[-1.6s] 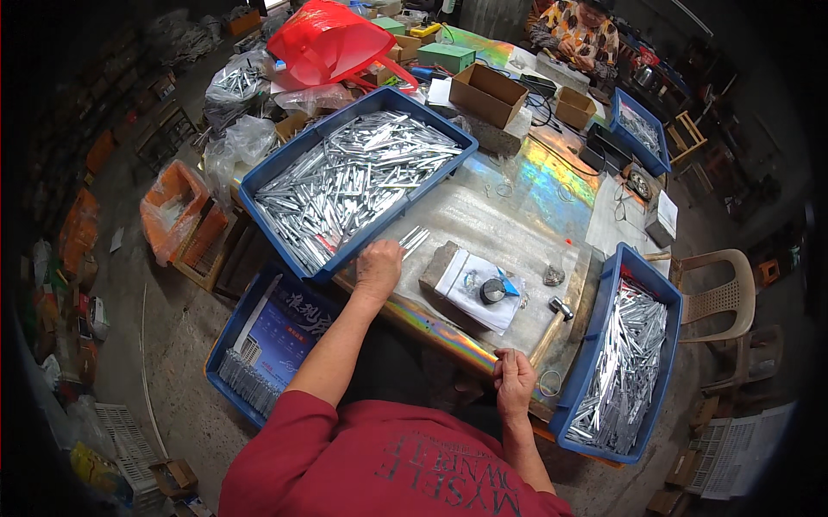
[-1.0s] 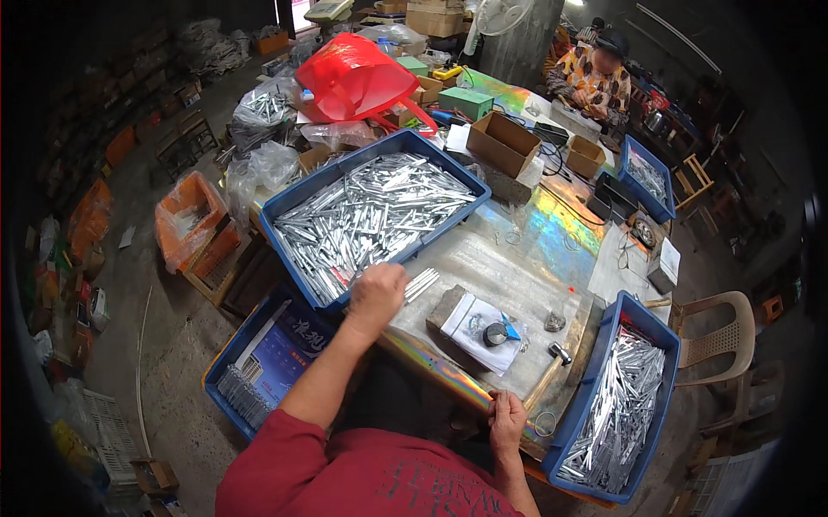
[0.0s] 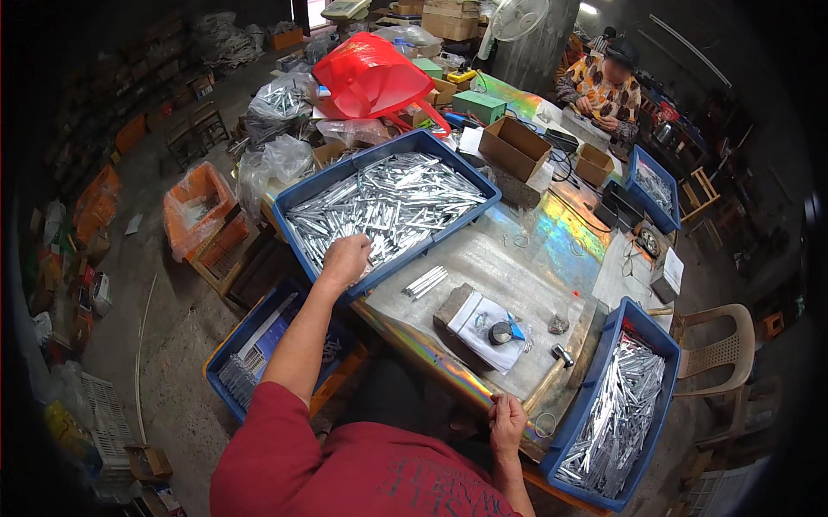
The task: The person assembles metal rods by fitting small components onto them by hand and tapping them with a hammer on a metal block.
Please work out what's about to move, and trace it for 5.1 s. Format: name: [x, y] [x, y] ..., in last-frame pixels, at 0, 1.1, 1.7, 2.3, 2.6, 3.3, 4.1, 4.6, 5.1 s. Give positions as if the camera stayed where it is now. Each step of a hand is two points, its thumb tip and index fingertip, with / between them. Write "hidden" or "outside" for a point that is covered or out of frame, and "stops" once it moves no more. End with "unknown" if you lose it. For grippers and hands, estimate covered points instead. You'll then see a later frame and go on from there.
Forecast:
left hand: [371, 248]/[367, 245] [485, 371]/[490, 373] [487, 373]/[492, 377] [486, 379]/[492, 381] [483, 370]/[484, 374] [489, 373]/[489, 379] [485, 376]/[486, 380] [482, 376]/[482, 382] [481, 376]/[480, 385]
right hand: [505, 395]/[492, 399] [491, 395]/[480, 399] [493, 391]/[481, 399] [486, 394]/[481, 395] [517, 374]/[517, 373] [536, 346]/[539, 347] [536, 351]/[538, 351] stops

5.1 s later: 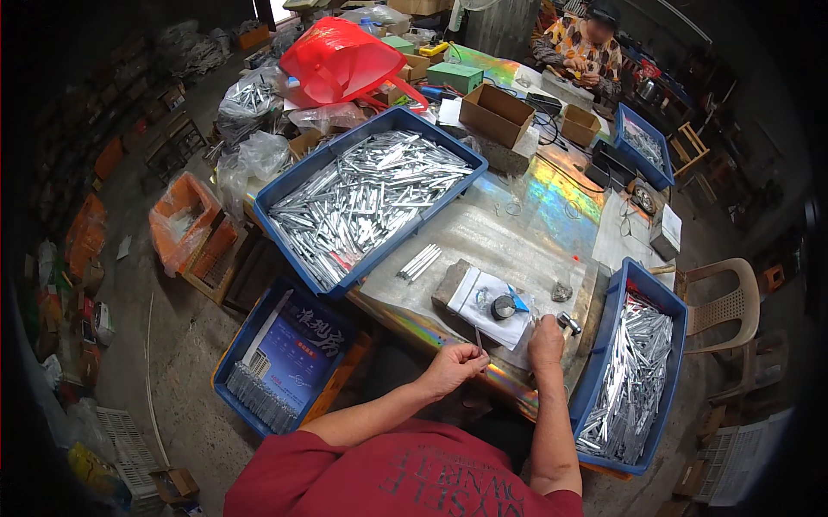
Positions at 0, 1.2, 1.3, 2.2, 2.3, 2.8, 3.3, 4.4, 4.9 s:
left hand: [488, 355]/[488, 364] [485, 355]/[486, 358] [485, 356]/[486, 358] [504, 357]/[505, 362] [500, 355]/[500, 361] [498, 359]/[495, 365] [491, 347]/[490, 349] stops
right hand: [539, 324]/[544, 324] [542, 342]/[539, 333] [541, 343]/[537, 335] [510, 357]/[507, 355] [506, 356]/[504, 357] [504, 360]/[506, 360] [507, 361]/[501, 367] [499, 361]/[492, 364] [500, 360]/[492, 365]

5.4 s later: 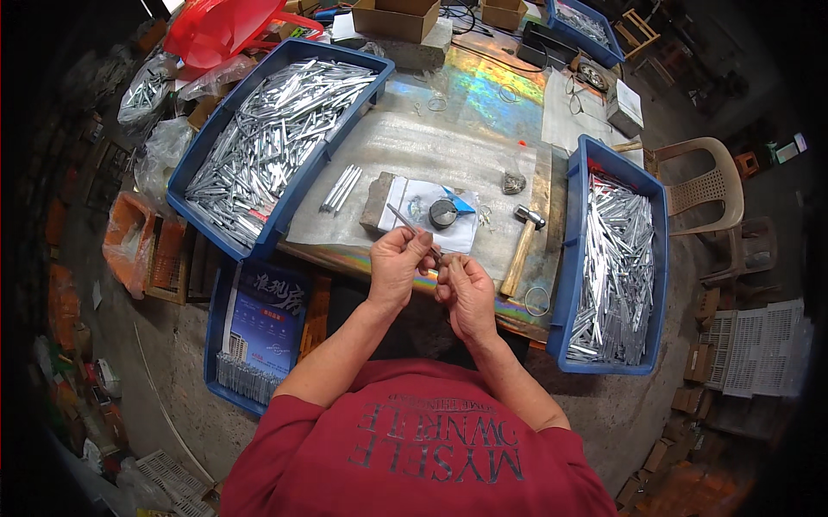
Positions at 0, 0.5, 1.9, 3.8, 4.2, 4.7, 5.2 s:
wooden-handled hammer: [520, 249] [520, 249] [520, 249] [497, 235] [497, 238] [531, 243] [524, 250]
silver metal rod: [414, 230] [427, 194] [450, 207] [457, 232] [455, 230] [452, 212] [437, 253]
left hand: [428, 233]/[430, 239] [437, 197]/[436, 200] [453, 215]/[450, 208] [455, 225]/[451, 222] [454, 216]/[451, 211] [448, 203]/[445, 200] [437, 245]/[435, 245]
right hand: [455, 259]/[447, 262] [473, 274]/[461, 276] [457, 210]/[457, 202] [509, 275]/[516, 233] [506, 265]/[510, 228] [531, 249]/[531, 235] [499, 271]/[510, 250]

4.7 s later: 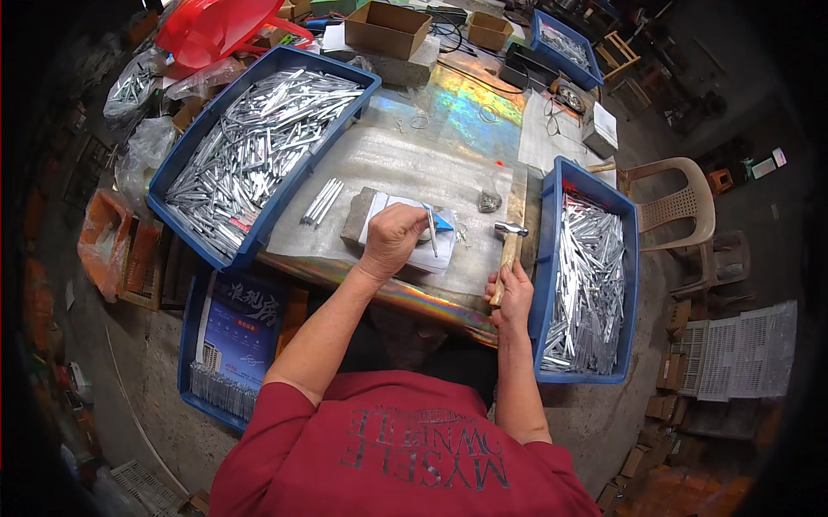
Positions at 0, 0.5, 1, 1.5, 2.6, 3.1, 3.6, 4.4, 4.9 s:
silver metal rod: [432, 230] [417, 269] [437, 303] hidden [331, 207] stops
silver metal rod: hidden hidden hidden hidden hidden hidden hidden [402, 297] [421, 305]
left hand: [428, 221]/[425, 218] [416, 261]/[414, 261] [433, 299]/[429, 290] [373, 256]/[369, 256] [264, 193]/[254, 191] [259, 206]/[260, 207] [254, 203]/[252, 208] [377, 311]/[374, 309] [413, 314]/[414, 304]
right hand: [506, 266]/[505, 252] [475, 287]/[486, 267] [434, 302]/[439, 290] [441, 285]/[435, 272] [444, 306]/[436, 310] unknown

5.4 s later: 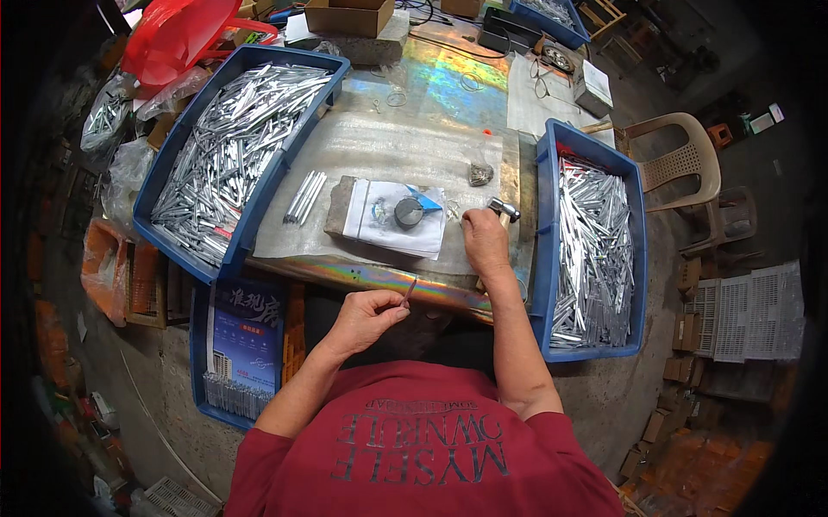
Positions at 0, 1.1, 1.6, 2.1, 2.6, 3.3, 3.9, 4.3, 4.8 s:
silver metal rod: [409, 296] [395, 303] [399, 299] [400, 301] [403, 289] [414, 272] [414, 280] [385, 263] [387, 263]
left hand: [406, 311]/[406, 306] [398, 317]/[398, 314] [399, 315]/[400, 313] [401, 315]/[402, 313] [409, 303]/[410, 304] [420, 287]/[424, 288] [419, 292]/[419, 298] [395, 268]/[400, 266] [396, 270]/[399, 267]
right hand: [469, 221]/[470, 219] [464, 226]/[463, 221] [471, 221]/[470, 216] [474, 220]/[477, 218] [466, 246]/[463, 254] [429, 281]/[425, 286] [425, 289]/[427, 299] [422, 284]/[420, 297] [423, 281]/[420, 292]

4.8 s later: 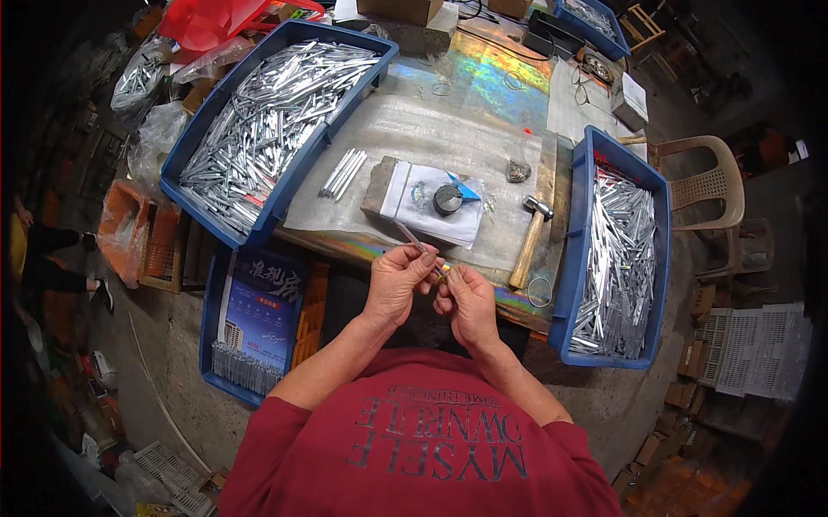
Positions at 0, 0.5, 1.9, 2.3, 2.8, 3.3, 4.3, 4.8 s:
wooden-handled hammer: [530, 239] [530, 239] [530, 239] [530, 239] [530, 239] [530, 239] [531, 239] [520, 219]
silver metal rod: [420, 247] [417, 252] [420, 187] [434, 184] [444, 189] [450, 194] [455, 216] [459, 215]
left hand: [430, 254]/[433, 252] [433, 262]/[435, 255] [434, 198]/[436, 198] [442, 190]/[439, 186] [450, 194]/[446, 188] [452, 200]/[450, 194] stops
right hand: [455, 269]/[450, 279] [457, 265]/[440, 269] [469, 261]/[457, 261] [468, 273]/[457, 273] [484, 259]/[472, 259] [458, 189]/[460, 181] [524, 246]/[541, 235] [513, 257]/[522, 221]

